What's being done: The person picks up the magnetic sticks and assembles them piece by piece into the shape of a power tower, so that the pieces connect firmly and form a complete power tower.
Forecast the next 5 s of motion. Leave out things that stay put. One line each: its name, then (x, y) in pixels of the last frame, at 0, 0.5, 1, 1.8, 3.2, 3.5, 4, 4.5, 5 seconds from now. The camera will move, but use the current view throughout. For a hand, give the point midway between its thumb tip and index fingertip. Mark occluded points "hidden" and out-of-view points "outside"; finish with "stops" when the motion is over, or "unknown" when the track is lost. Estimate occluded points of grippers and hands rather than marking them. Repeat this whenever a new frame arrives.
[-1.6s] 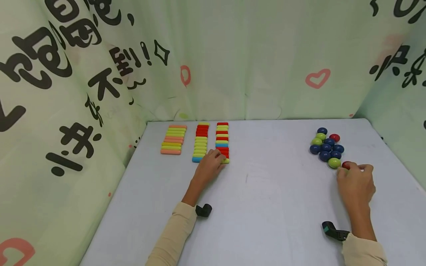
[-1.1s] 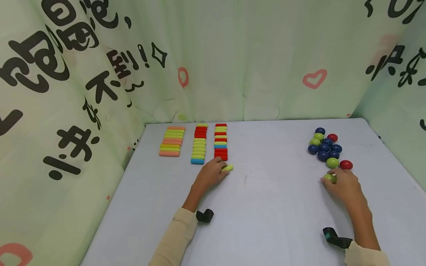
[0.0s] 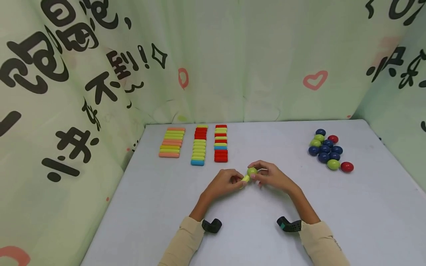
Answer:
short lime-green stick: (246, 179) (250, 180) (256, 181) (258, 181) (249, 172) (244, 165) stops
lime-green ball: (252, 173) (254, 168) (254, 167) (251, 168) (237, 171) (232, 168) (232, 168) (234, 171) (234, 172)
short red stick: (221, 160) (223, 160) (229, 167) (244, 172) (237, 183) (238, 179) (238, 179) (242, 182) (241, 183)
red ball: (347, 167) (347, 167) (347, 167) (347, 167) (355, 165) (307, 149) (257, 161) (256, 164) (256, 165)
left hand: (249, 180) (229, 161) (236, 168) (248, 174) (245, 168) (241, 165) (241, 165) (243, 169) (248, 182)
right hand: (254, 171) (256, 167) (257, 165) (256, 166) (355, 159) (308, 147) (261, 160) (263, 161) (324, 151)

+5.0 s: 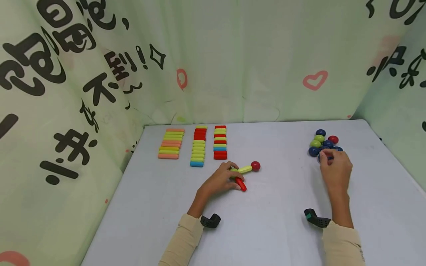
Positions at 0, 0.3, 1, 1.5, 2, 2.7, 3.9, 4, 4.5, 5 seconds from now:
short lime-green stick: (245, 169) (245, 170) (244, 167) (244, 165) (242, 166) (244, 185) stops
lime-green ball: (234, 173) (235, 174) (237, 176) (238, 175) (237, 177) (255, 193) (256, 194) (256, 194) stops
short red stick: (241, 185) (242, 185) (248, 182) (249, 180) (249, 180) (259, 181) (255, 181) stops
red ball: (256, 166) (255, 166) (250, 160) (248, 158) (246, 158) (234, 177) (232, 184) (233, 184) (231, 183) (232, 180)
lime-green ball: (334, 165) (334, 165) (274, 178) (261, 184) (262, 182) hidden (254, 168) (252, 169) (252, 170) (255, 172)
short light-blue stick: (196, 164) (196, 164) (196, 164) (196, 164) (196, 164) (209, 163) (243, 173) stops
left hand: (247, 183) (247, 182) (249, 178) (250, 178) (231, 165) (218, 164) (248, 173) (248, 173) (240, 168) (205, 162)
right hand: (324, 151) (335, 161) (277, 179) (263, 184) (262, 182) (265, 174) (258, 167) (257, 167) (256, 169) (256, 171)

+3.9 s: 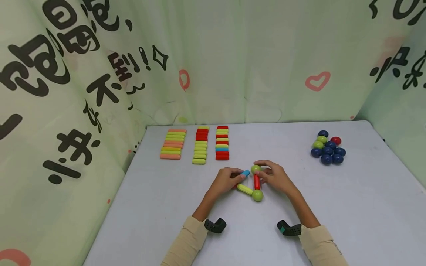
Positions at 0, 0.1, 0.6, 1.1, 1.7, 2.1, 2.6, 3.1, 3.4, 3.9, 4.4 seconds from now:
short lime-green stick: (245, 189) (245, 189) (245, 189) (244, 188) (240, 185) (239, 183) (239, 184) (240, 182) (244, 169) (245, 163) (246, 162)
lime-green ball: (258, 195) (258, 195) (257, 196) (255, 197) (249, 197) (247, 194) (246, 195) (246, 194) (242, 179) (238, 171) (239, 171)
short red stick: (257, 182) (256, 182) (256, 183) (256, 184) (253, 185) (252, 184) (252, 184) (253, 184) (254, 177) (251, 173) (251, 173)
red ball: (234, 185) (235, 185) (233, 183) (233, 180) (232, 177) (233, 174) (233, 174) (235, 173) (245, 159) (251, 155) (252, 156)
lime-green ball: (256, 169) (254, 169) (254, 171) (257, 173) (257, 174) (258, 174) (257, 174) (260, 175) (266, 172) stops
short light-blue stick: (245, 174) (246, 175) (244, 177) (245, 177) (245, 176) (245, 174) (245, 174) (248, 174) (255, 166) stops
short lime-green stick: (199, 161) (199, 161) (199, 161) (201, 162) (213, 162) (235, 165) (232, 166) (235, 166) (247, 152) (253, 148) (253, 148)
short red stick: (222, 158) (222, 158) (222, 158) (222, 158) (222, 158) (222, 158) (222, 158) (224, 158) (224, 161) (231, 158) (238, 162)
left hand: (250, 173) (250, 173) (242, 169) (207, 163) (219, 163) (240, 166) (239, 167) (230, 158) (229, 161) (239, 159) (245, 161)

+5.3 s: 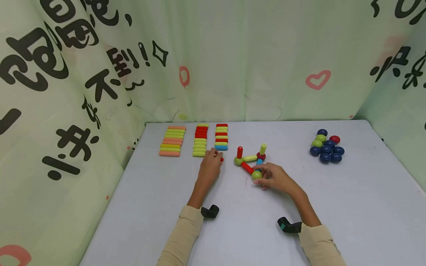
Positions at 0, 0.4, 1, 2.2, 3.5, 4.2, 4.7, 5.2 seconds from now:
lime-green ball: (238, 160) (239, 159) (237, 157) (238, 162) (241, 173) (238, 171) stops
short red stick: (247, 168) (245, 166) (243, 166) (247, 170) (254, 177) (252, 171) stops
red ball: (261, 156) (261, 157) (261, 157) (261, 159) (259, 159) (248, 154) stops
lime-green ball: (256, 176) (252, 176) (251, 176) (256, 180) (266, 182) (264, 172) stops
short lime-green stick: (263, 149) (263, 150) (263, 150) (263, 151) (261, 153) (249, 147) stops
short red stick: (240, 152) (239, 150) (239, 149) (240, 155) (242, 165) (238, 164) stops
short red stick: (220, 159) (233, 159) (251, 167) (258, 172) (268, 175) (264, 165) stops
dark blue ball: (325, 158) (325, 158) (325, 158) (313, 160) (263, 144) (250, 138) stops
dark blue ball: (336, 157) (336, 157) (336, 157) (336, 157) (336, 157) (338, 159) (298, 148) (267, 156)
left hand: (228, 157) (241, 160) (257, 165) (244, 158) (250, 169) (246, 168) stops
right hand: (258, 175) (257, 174) (258, 172) (312, 157) (306, 140) (341, 157) (301, 147) (271, 155)

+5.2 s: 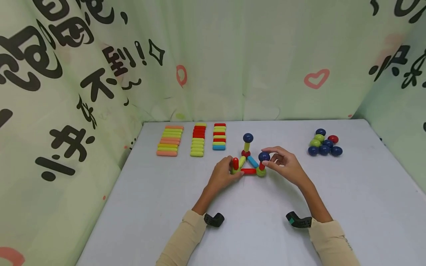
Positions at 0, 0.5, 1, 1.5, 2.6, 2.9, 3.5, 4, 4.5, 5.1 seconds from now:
short lime-green stick: (242, 161) (242, 163) (240, 168) stops
lime-green ball: (236, 171) (236, 173) (242, 185) (246, 185) (253, 182) stops
short red stick: (249, 171) (249, 172) (252, 178) (255, 176) hidden hidden hidden (259, 170) stops
red ball: (246, 154) (244, 154) (239, 162) (239, 163) (239, 162) (239, 162) (239, 161) (239, 161) (239, 161) (235, 163)
lime-green ball: (261, 172) (261, 172) (262, 173) (264, 170) (263, 164) (263, 164) (261, 163) (263, 163) (263, 163) (259, 162)
short lime-green stick: (247, 146) (245, 148) (239, 155) (239, 156) (238, 155) (239, 155) (239, 154) (239, 154) (238, 155) (235, 156)
short red stick: (236, 163) (236, 166) (240, 177) (246, 178) (252, 175) stops
short red stick: (262, 166) (262, 166) (263, 167) (265, 163) hidden hidden (264, 157) (264, 156) (264, 156) (260, 156)
dark blue ball: (248, 137) (246, 139) (239, 146) (239, 147) (238, 146) (238, 146) (239, 145) (238, 146) (238, 146) (234, 147)
dark blue ball: (264, 157) (264, 157) (265, 158) (267, 154) (266, 148) (266, 148) (266, 148) (266, 147) (266, 147) (261, 148)
dark blue ball: (313, 151) (312, 152) (311, 153) (296, 159) (253, 165) (255, 165) (253, 167) stops
long salmon-pink stick: (167, 153) (167, 153) (167, 153) (167, 153) (167, 153) (167, 153) (167, 153) (167, 153) (166, 157) (189, 150)
left hand: (244, 168) (245, 170) (244, 177) (245, 166) (249, 164) (249, 164) (249, 164) (201, 152) (176, 156) (197, 147)
right hand: (269, 155) (298, 148) (309, 153) (298, 157) (257, 166) (259, 166) (257, 168) (277, 153) (265, 168) (259, 168)

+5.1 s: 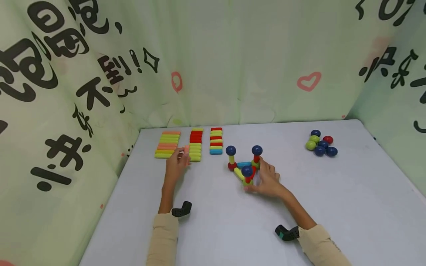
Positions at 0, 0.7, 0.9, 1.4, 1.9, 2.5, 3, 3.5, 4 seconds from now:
short lime-green stick: (239, 174) (236, 176) (235, 176) (236, 176) (236, 176) (234, 175) (237, 177) (246, 184) hidden
lime-green ball: (248, 184) (246, 186) (245, 186) (246, 186) (246, 186) (244, 185) (249, 183) (254, 178) (252, 175)
short red stick: (254, 172) (251, 173) (250, 173) (251, 174) (251, 174) (249, 171) (246, 172) (242, 173) (240, 175)
red ball: (232, 166) (228, 169) (228, 169) (227, 170) (227, 170) (226, 169) (227, 172) (235, 192) (241, 196)
lime-green ball: (256, 165) (251, 165) (250, 165) (250, 165) (250, 165) (250, 164) (247, 162) (233, 170) (226, 176)
short lime-green stick: (232, 160) (227, 162) (226, 162) (226, 164) (227, 167) (226, 165) (227, 169) (238, 188) (244, 191)
short red stick: (248, 180) (245, 181) (245, 181) (245, 182) (246, 181) (243, 181) (249, 181) (256, 174) (254, 170)
short red stick: (256, 159) (251, 159) (250, 159) (250, 157) (250, 155) (250, 156) (246, 154) hidden hidden
dark blue ball: (230, 151) (226, 153) (225, 153) (225, 157) (226, 159) (225, 158) (227, 162) (241, 181) (249, 183)
dark blue ball: (257, 150) (252, 151) (251, 151) (250, 149) (250, 146) (250, 146) (246, 145) (227, 156) (224, 164)
dark blue ball: (247, 171) (244, 173) (244, 173) (245, 173) (245, 173) (243, 173) (248, 173) (259, 167) (258, 163)
long salmon-pink stick: (186, 154) (227, 148) (233, 152) (236, 156) (238, 158) (237, 156) (237, 156) (230, 173) (232, 180)
long lime-green stick: (164, 156) (164, 156) (164, 156) (164, 156) (164, 156) (167, 155) (166, 158) (197, 149) (228, 157)
left hand: (194, 151) (233, 146) (238, 148) (243, 151) (242, 150) (177, 154) (174, 157) (204, 145) (233, 152)
right hand: (256, 170) (252, 169) (253, 170) (253, 157) (255, 156) (252, 173) (250, 170) (253, 175) (254, 172)

